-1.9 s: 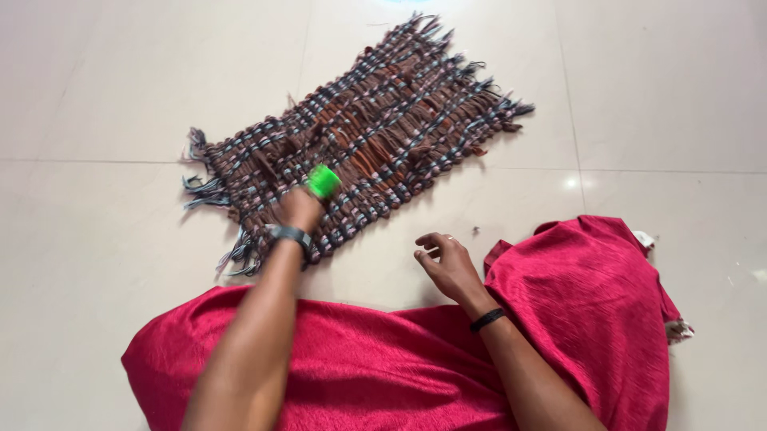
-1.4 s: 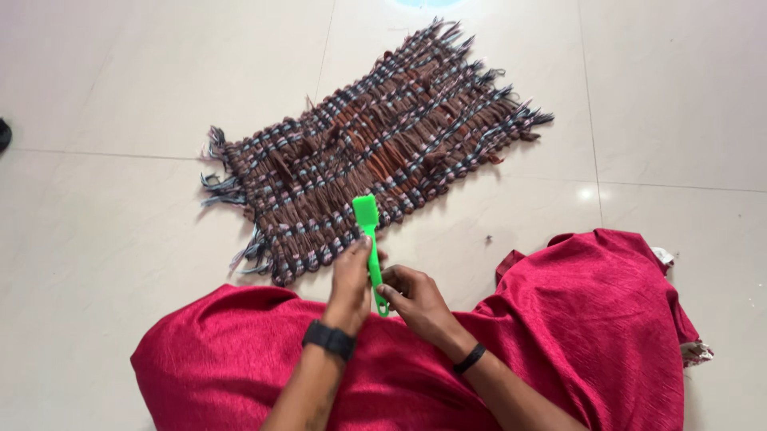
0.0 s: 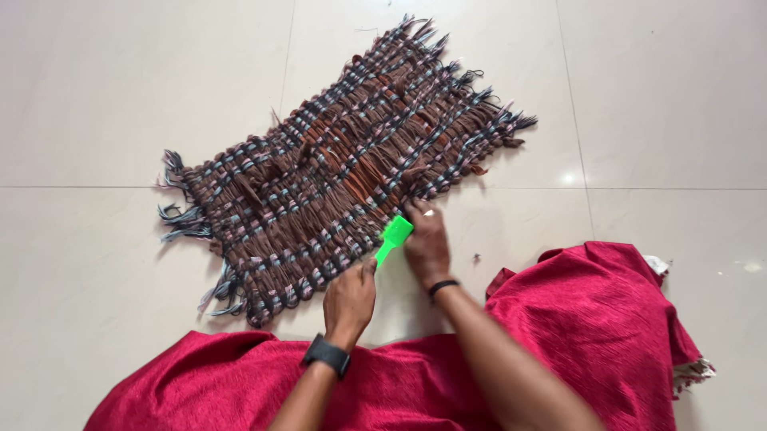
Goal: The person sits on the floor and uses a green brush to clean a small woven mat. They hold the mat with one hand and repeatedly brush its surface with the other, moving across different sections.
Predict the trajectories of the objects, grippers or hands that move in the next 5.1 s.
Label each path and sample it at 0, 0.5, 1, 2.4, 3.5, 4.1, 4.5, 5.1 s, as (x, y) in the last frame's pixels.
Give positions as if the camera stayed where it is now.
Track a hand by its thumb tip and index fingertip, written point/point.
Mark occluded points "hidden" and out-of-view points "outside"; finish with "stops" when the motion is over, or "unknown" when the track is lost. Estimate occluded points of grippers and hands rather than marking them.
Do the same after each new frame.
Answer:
green brush: (387, 247) (347, 168) (303, 136) (375, 173) (451, 184) (411, 131) (352, 60) (404, 128)
left hand: (359, 255)/(362, 266) (344, 187)/(348, 205) (297, 152)/(307, 173) (360, 188)/(365, 216) (430, 194)/(424, 213) (398, 144)/(399, 164) (347, 73)/(352, 98) (392, 137)/(395, 167)
right hand: (410, 222)/(410, 199) (417, 212)/(425, 179) (431, 185)/(439, 156) (457, 160)/(454, 144) (477, 155)/(478, 129) (483, 155)/(483, 130) (478, 158)/(487, 130) (492, 146)/(490, 126)

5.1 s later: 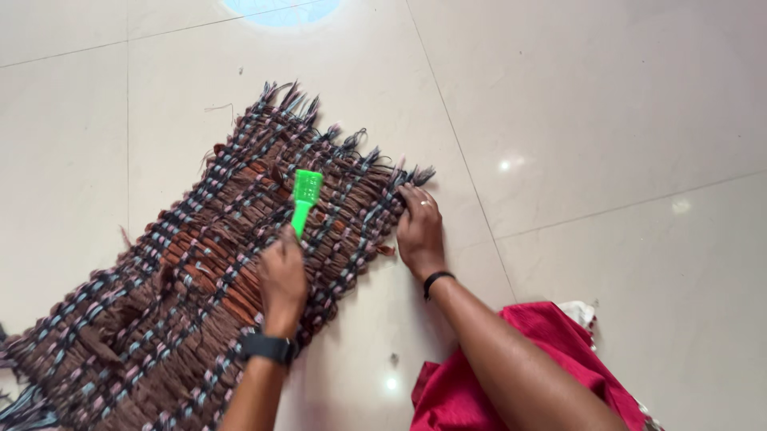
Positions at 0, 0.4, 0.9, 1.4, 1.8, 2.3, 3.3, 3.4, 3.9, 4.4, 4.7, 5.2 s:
green brush: (301, 212) (361, 222) (347, 212) (349, 257) (345, 226) (375, 208) (346, 218) (337, 251) (376, 188) (352, 198) (385, 194) (366, 213)
left hand: (287, 228)/(300, 258) (347, 243)/(357, 256) (341, 279)/(322, 255) (328, 296)/(296, 263) (327, 296)/(295, 264) (324, 297)/(291, 263) (321, 301)/(289, 265) (320, 302)/(288, 266) (318, 302)/(287, 266) (320, 303)/(287, 267) (331, 305)/(300, 269) (340, 305)/(310, 265)
right hand: (409, 211)/(401, 188) (416, 184)/(404, 182) (359, 229)/(359, 235) (386, 226)/(380, 236) (382, 220)/(378, 224) (398, 201)/(402, 212) (375, 217)/(375, 228) (364, 227)/(365, 236) (380, 202)/(384, 215) (367, 209)/(378, 217) (393, 205)/(403, 207) (387, 220)/(394, 225)

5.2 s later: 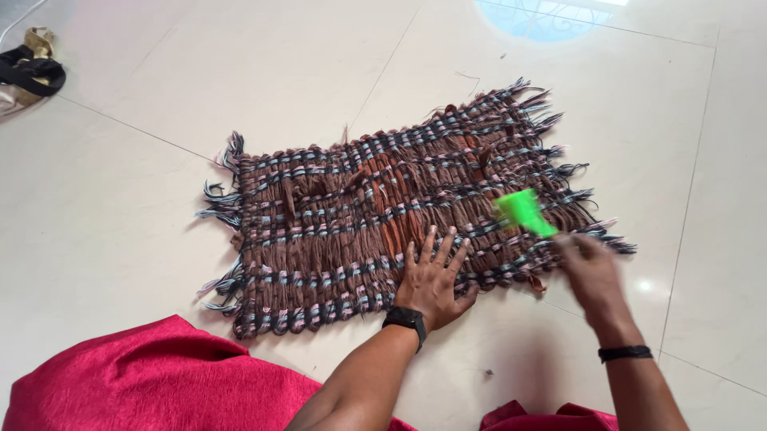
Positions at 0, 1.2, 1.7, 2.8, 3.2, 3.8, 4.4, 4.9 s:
green brush: (537, 223) (490, 232) (581, 206) (544, 207) (494, 272) (274, 319) (271, 325) (414, 116)
left hand: (474, 287)/(465, 239) (466, 283)/(454, 238) (469, 278)/(458, 234) (475, 266)/(462, 218) (350, 272)/(355, 254) (271, 238)/(285, 227) (254, 222)/(265, 206) (275, 202)/(285, 181)
right hand: (559, 239)/(555, 247) (542, 235)/(533, 242) (595, 226)/(588, 238) (563, 223)/(566, 229) (505, 299)/(513, 286) (310, 340)/(301, 318) (297, 341)/(296, 319) (423, 126)/(425, 111)

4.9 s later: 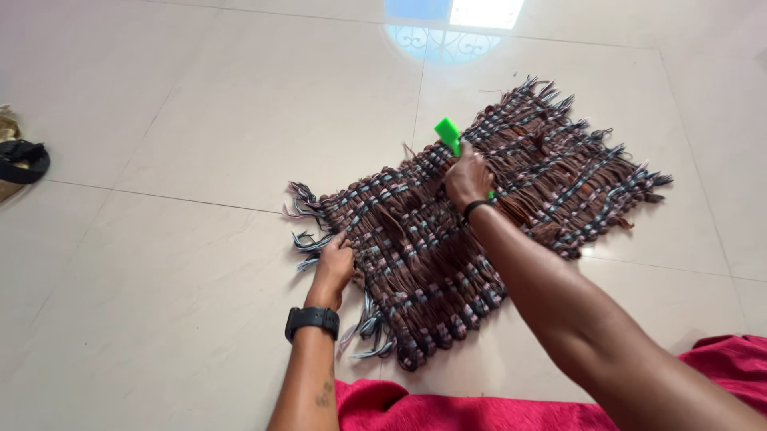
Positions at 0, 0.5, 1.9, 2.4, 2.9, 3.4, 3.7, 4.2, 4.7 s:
green brush: (457, 148) (424, 192) (372, 213) (391, 227) (385, 234) (244, 265) (255, 253) (323, 210) (349, 213)
left hand: (349, 251)/(348, 231) (340, 259)/(331, 240) (323, 251)/(325, 242) (306, 220)/(302, 185) (254, 313)/(247, 281) (356, 316)/(338, 264) (358, 313)/(341, 264) (298, 284)/(300, 262) (287, 262)/(277, 226)
right hand: (468, 155)/(465, 143) (449, 196)/(434, 195) (384, 219)/(373, 200) (406, 258)/(407, 242) (386, 258)/(388, 240) (276, 264)/(265, 248) (279, 259)/(260, 241) (330, 224)/(328, 206) (345, 247)/(341, 237)

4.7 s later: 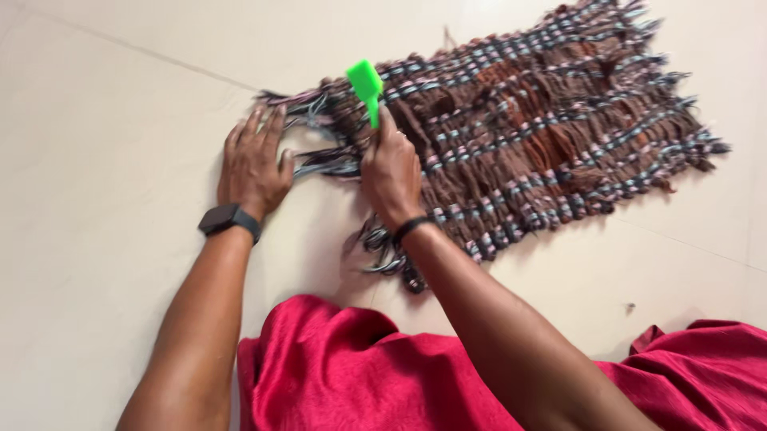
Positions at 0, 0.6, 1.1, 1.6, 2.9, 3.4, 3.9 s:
green brush: (372, 103) (364, 144) (361, 170) (341, 216) (334, 149) (358, 99) (318, 139)
left hand: (289, 151)/(280, 105) (279, 159)/(284, 125) (293, 159)/(283, 124) (286, 153)/(288, 123) (285, 148)/(289, 113) stops
right hand: (362, 145)/(357, 132) (373, 170)/(370, 167) (367, 196)/(362, 204) (373, 236)/(368, 239) (351, 164)/(351, 166) (367, 121)/(363, 133) (348, 144)/(340, 153)

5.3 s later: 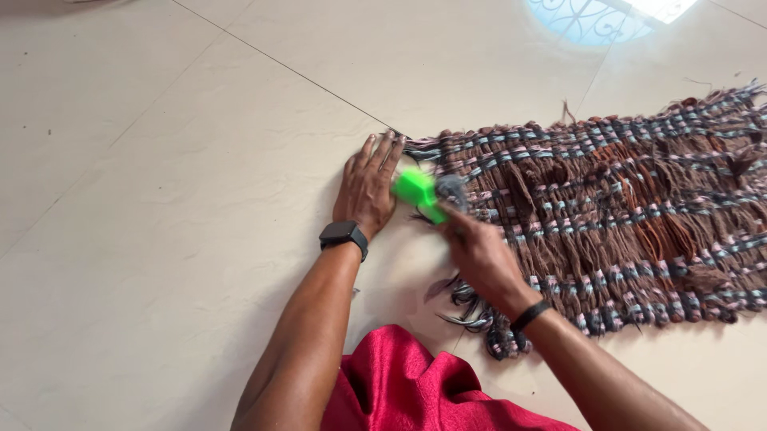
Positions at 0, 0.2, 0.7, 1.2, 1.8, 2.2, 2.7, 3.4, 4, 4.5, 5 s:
green brush: (427, 204) (498, 170) (497, 229) (598, 273) (492, 224) (463, 227) (413, 290) (458, 332) (504, 305) (473, 376) (538, 247)
brown woven mat: (623, 221) (623, 221) (623, 221) (623, 221) (629, 225) (638, 241) (628, 232) (660, 238) stops
left hand: (384, 177)/(397, 139) (387, 171)/(397, 137) (394, 151)/(389, 127) (423, 196)/(416, 164) (372, 178)/(382, 185) (364, 152)/(380, 152) (389, 181)/(395, 203) (460, 227)/(476, 222) (453, 228)/(459, 227) (460, 225)/(471, 221) (461, 193)/(464, 195)
right hand: (464, 223)/(454, 199) (506, 205)/(501, 184) (520, 274)/(510, 242) (609, 297)/(610, 285) (497, 250)/(488, 236) (468, 253)/(460, 231) (453, 318)/(443, 298) (487, 358)/(475, 327) (507, 362)/(492, 362) (510, 400)/(509, 374) (553, 260)/(533, 249)

